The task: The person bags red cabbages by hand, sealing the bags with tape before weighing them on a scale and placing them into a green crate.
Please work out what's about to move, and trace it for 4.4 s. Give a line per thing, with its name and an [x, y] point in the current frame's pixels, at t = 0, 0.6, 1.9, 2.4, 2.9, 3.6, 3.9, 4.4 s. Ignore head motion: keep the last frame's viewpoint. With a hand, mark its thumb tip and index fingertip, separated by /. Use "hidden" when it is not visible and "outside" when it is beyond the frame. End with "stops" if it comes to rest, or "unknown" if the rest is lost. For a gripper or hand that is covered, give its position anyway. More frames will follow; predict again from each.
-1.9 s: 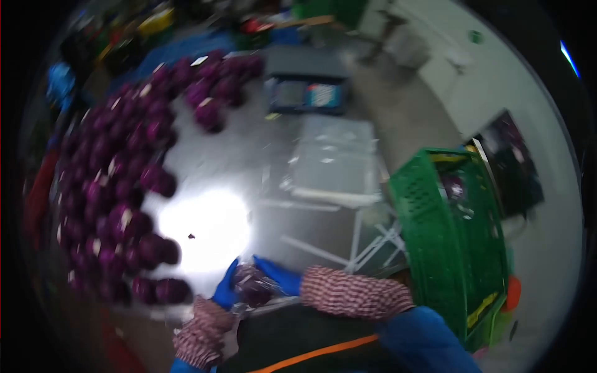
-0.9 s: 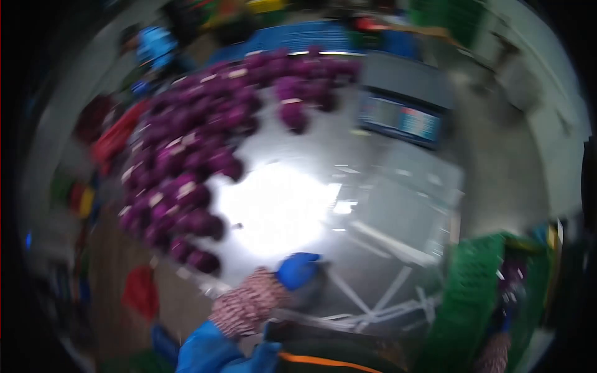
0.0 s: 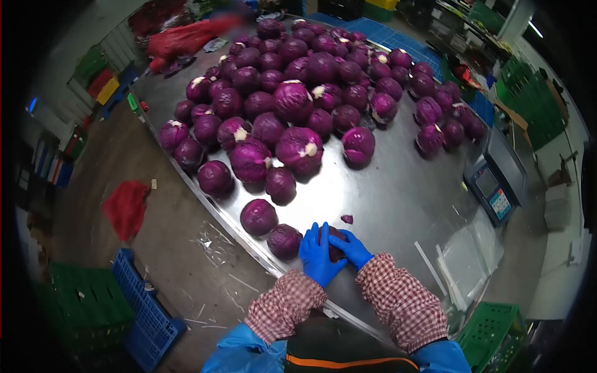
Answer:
red cabbage: [333, 244] [423, 342] [403, 341] [415, 284] [402, 248] [402, 248] [401, 244] [430, 259]
red cabbage: [284, 242] [284, 242] [284, 242] [284, 242] [294, 244] [417, 271] [421, 266] [444, 276]
clear plastic bag: hidden [485, 264] [406, 266] [420, 286] [399, 247] [410, 262] [409, 265] [441, 276]
left hand: [341, 255]/[321, 223] [451, 258]/[457, 253] [384, 299]/[382, 295] [411, 294]/[412, 289] [317, 256]/[305, 226] [413, 281]/[401, 253] [389, 263]/[385, 238] [411, 234]/[417, 229]
right hand: [330, 237]/[333, 234] [439, 342]/[431, 331] [427, 337]/[410, 327] [428, 320]/[433, 304] [437, 263]/[441, 253] [436, 253]/[436, 247] [432, 254]/[430, 247] [475, 264]/[474, 251]

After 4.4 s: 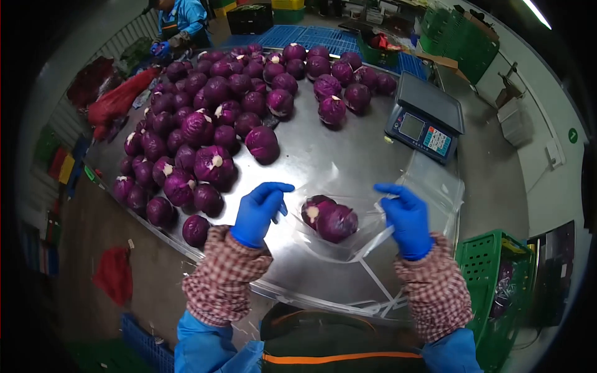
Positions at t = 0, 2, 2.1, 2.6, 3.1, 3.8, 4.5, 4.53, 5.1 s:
red cabbage: [317, 212] [323, 214] [323, 214] [315, 263] [306, 270] [305, 274] [387, 305] [412, 307] [466, 370]
red cabbage: [337, 223] [347, 237] [347, 237] [353, 269] [338, 281] [327, 284] [426, 289] [450, 291] [479, 372]
clear plastic bag: [334, 224] [329, 247] [329, 247] [336, 257] [319, 275] [317, 279] [408, 293] [431, 297] [471, 371]
left hand: [282, 194]/[290, 188] [267, 225]/[267, 228] [272, 232]/[269, 205] [297, 209]/[304, 214] [275, 268]/[277, 273] [316, 265]/[324, 251] [416, 278]/[415, 298] [431, 279]/[427, 298] [401, 217]/[410, 209]
right hand: [381, 201]/[375, 189] [424, 322]/[429, 307] [396, 303]/[410, 283] [396, 241]/[390, 244] [360, 278]/[354, 285] [333, 273]/[329, 264] [427, 306]/[434, 286] [451, 307]/[454, 287] outside/[484, 372]

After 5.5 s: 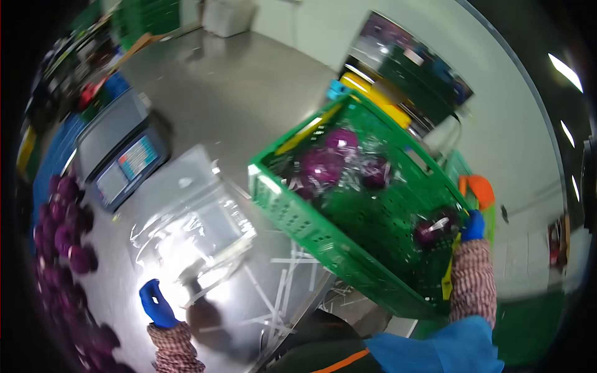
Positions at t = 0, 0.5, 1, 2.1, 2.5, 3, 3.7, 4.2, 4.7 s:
red cabbage: outside outside outside [247, 355] [192, 354] [123, 363] [123, 363] [129, 358] [136, 352]
red cabbage: outside outside outside outside outside outside outside [147, 349] [153, 342]
clear plastic bag: [182, 244] [161, 359] hidden [182, 306] [183, 341] [134, 333] outside [143, 352] [135, 348]
left hand: [159, 282]/[158, 280] outside outside [205, 338]/[203, 336] [188, 359]/[184, 355] [128, 364]/[123, 362] unknown
right hand: [464, 217]/[465, 211] [194, 362]/[186, 359] outside [235, 338]/[229, 345] [207, 372]/[203, 356] [141, 317]/[133, 309] outside/[125, 371] [117, 344]/[116, 340] [126, 346]/[115, 338]

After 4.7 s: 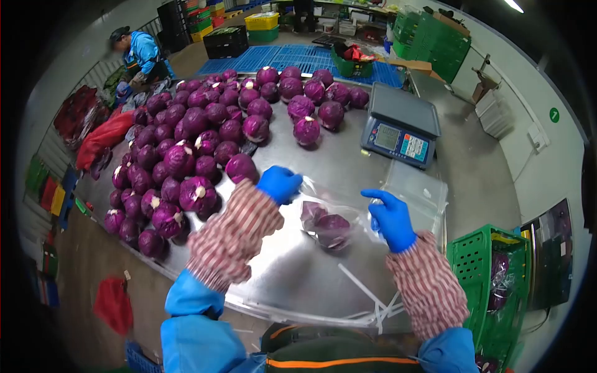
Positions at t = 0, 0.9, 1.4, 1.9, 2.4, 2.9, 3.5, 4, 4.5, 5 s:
red cabbage: [314, 217] [350, 217] [350, 217] [350, 217] [348, 253] [327, 293] [332, 298] [342, 299] [503, 329] [499, 354]
red cabbage: [332, 231] [322, 212] [322, 212] [322, 212] [315, 247] [297, 289] [308, 288] [306, 288] [494, 324] [517, 333]
clear plastic bag: [331, 216] [331, 250] [326, 246] [337, 220] [334, 241] [309, 293] [320, 293] [325, 291] [499, 325] [511, 340]
left hand: [301, 186]/[295, 192] [294, 269]/[289, 272] [287, 271]/[285, 265] [268, 236]/[265, 211] [295, 206]/[300, 210] [268, 284]/[268, 285] [315, 301]/[316, 280] [306, 270]/[312, 274] [494, 305]/[490, 288] [502, 313]/[515, 286]
right hand: [370, 211]/[362, 198] [362, 283]/[361, 273] [287, 275]/[289, 270] [408, 304]/[421, 279] [382, 223]/[377, 221] [351, 295]/[344, 302] [341, 287]/[343, 277] [375, 278]/[348, 282] [504, 330]/[509, 317] [501, 355]/[503, 346]

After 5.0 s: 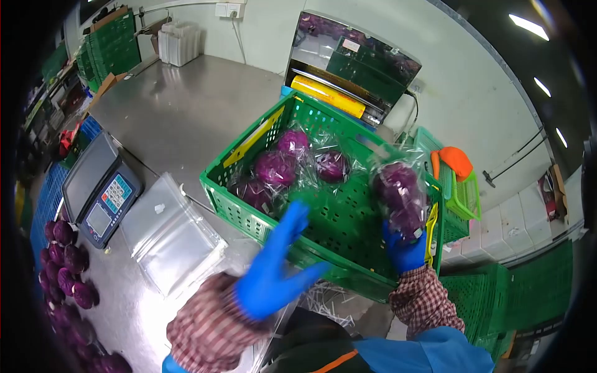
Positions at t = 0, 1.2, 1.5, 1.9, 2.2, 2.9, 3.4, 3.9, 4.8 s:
red cabbage: [407, 219] [387, 266] hidden hidden hidden [413, 252] hidden hidden hidden
red cabbage: [396, 185] [385, 236] [380, 237] [382, 233] [378, 234] [383, 249] [370, 247] hidden hidden
clear plastic bag: [400, 194] [386, 251] [380, 245] [382, 240] [377, 240] [399, 252] [375, 250] hidden hidden
clear plastic bag: hidden hidden hidden hidden hidden hidden hidden [174, 244] [143, 347]
left hand: [317, 262]/[292, 210] [337, 232]/[340, 211] [333, 234]/[334, 223] [331, 231]/[330, 222] [334, 233]/[331, 226] [331, 230]/[324, 229] [329, 240]/[337, 224] [170, 271]/[168, 266] [170, 371]/[163, 365]
right hand: [409, 223]/[400, 208] [391, 239]/[393, 223] [367, 262]/[396, 229] [374, 262]/[399, 226] [362, 251]/[386, 226] [398, 246]/[387, 248] [381, 256]/[367, 236] [364, 222]/[359, 199] [189, 266]/[180, 249]

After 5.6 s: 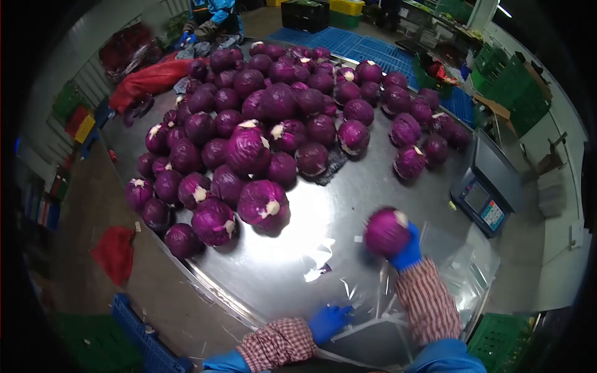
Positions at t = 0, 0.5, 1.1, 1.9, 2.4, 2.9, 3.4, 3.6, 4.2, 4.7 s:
red cabbage: [387, 232] [361, 315] [352, 261] [352, 264] [352, 264] [352, 264] [359, 286] [360, 330] [355, 349] [344, 349]
clear plastic bag: [350, 284] [360, 284] [352, 282] [357, 294] [352, 297] [351, 296] [364, 299] [366, 328] [352, 350] [344, 348]
left hand: [344, 325]/[353, 313] [347, 326]/[364, 308] [317, 323]/[310, 317] [322, 332]/[329, 333] [324, 336]/[326, 335] [303, 340]/[304, 336] [321, 291]/[325, 283] [329, 297]/[330, 295] [313, 342]/[315, 345] [325, 340]/[318, 335]
right hand: [409, 223]/[385, 213] [382, 354]/[385, 330] [395, 309]/[395, 301] outside/[380, 372] [331, 350]/[333, 344] outside/[434, 370] [419, 297]/[419, 291] [432, 303]/[425, 304] [399, 342]/[394, 344] [366, 359]/[367, 355]

